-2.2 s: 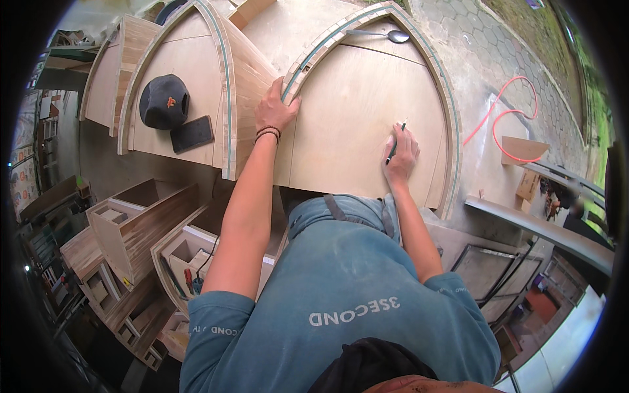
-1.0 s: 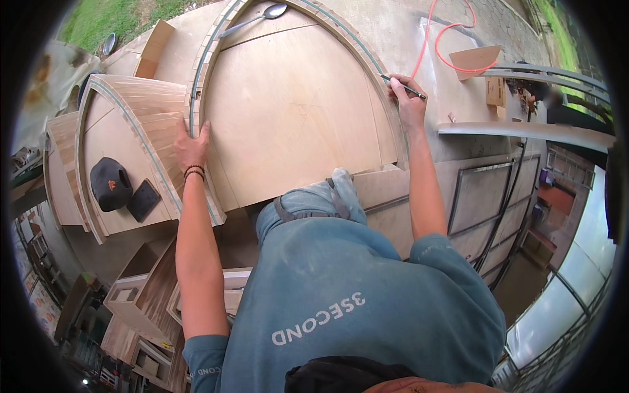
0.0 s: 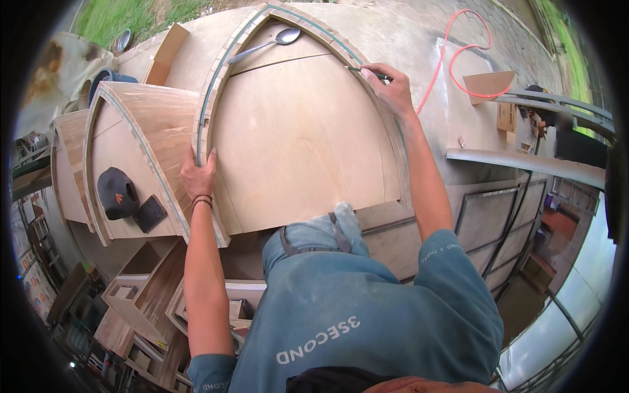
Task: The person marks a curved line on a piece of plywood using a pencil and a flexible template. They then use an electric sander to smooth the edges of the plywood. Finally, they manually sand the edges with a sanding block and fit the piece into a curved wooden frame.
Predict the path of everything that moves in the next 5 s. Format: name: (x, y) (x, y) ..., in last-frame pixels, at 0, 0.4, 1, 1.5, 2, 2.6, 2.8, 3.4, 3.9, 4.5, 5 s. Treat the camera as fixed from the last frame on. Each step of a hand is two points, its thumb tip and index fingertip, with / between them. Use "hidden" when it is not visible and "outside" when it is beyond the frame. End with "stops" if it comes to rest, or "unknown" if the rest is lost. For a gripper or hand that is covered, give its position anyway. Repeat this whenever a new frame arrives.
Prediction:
dark green pencil: (371, 74) (354, 59) (357, 62) (358, 63) (363, 65) (369, 70) (375, 76) (370, 76) (373, 79) (382, 91) (386, 96)
right hand: (365, 72)/(363, 69) (350, 60)/(349, 56) (349, 61)/(348, 56) (351, 62)/(349, 56) (352, 63)/(352, 57) (358, 68)/(358, 63) (363, 73)/(363, 69) (361, 75)/(361, 70) (365, 77)/(364, 72) (372, 87)/(372, 82) (376, 93)/(377, 87)

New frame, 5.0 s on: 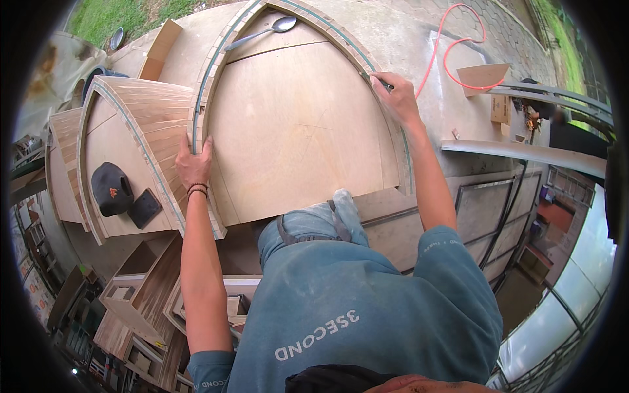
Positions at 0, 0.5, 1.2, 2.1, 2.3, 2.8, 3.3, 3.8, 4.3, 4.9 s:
dark green pencil: (383, 83) (388, 90) (390, 96) (393, 101) (393, 102) (386, 96) (256, 92) (224, 100) (214, 103) (214, 105)
left hand: (209, 138)/(186, 133) (208, 138)/(186, 132) (208, 138)/(186, 131) (208, 137)/(185, 131) (209, 138)/(185, 131) (210, 138)/(188, 130) (214, 138)/(192, 130) (214, 140)/(193, 129) (220, 142)/(196, 130) (224, 141)/(195, 130)
right hand: (373, 80)/(374, 75) (377, 86)/(377, 81) (380, 93)/(381, 88) (384, 97)/(384, 94) (385, 99)/(385, 95) (377, 92)/(378, 90) (245, 88)/(251, 86) (215, 92)/(229, 73) (208, 91)/(228, 75) (210, 91)/(226, 76)

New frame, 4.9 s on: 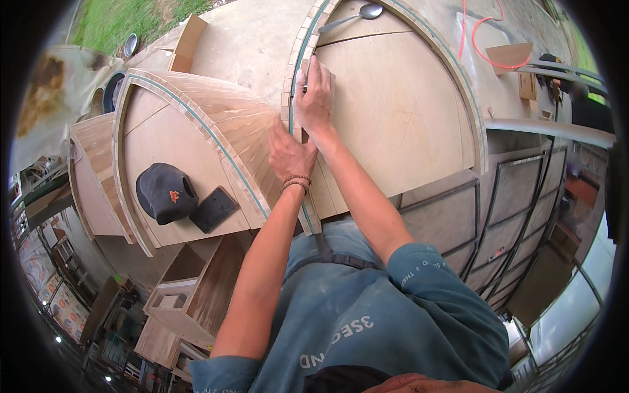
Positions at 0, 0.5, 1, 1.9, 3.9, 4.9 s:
dark green pencil: (305, 88) (371, 111) (330, 122) (330, 122) (460, 168) (508, 210)
curved plywood panel: (385, 116) (385, 116) (385, 116) (385, 116) (374, 114) (347, 283)
left hand: (316, 128)/(277, 117) (309, 125)/(277, 113) (306, 126)/(277, 113) (307, 124)/(278, 112) (351, 185)/(349, 174) unknown
right hand: (300, 74)/(315, 59) (354, 102)/(358, 99) (313, 119)/(314, 118) (313, 118)/(314, 118) (457, 159)/(452, 166) (502, 213)/(480, 205)

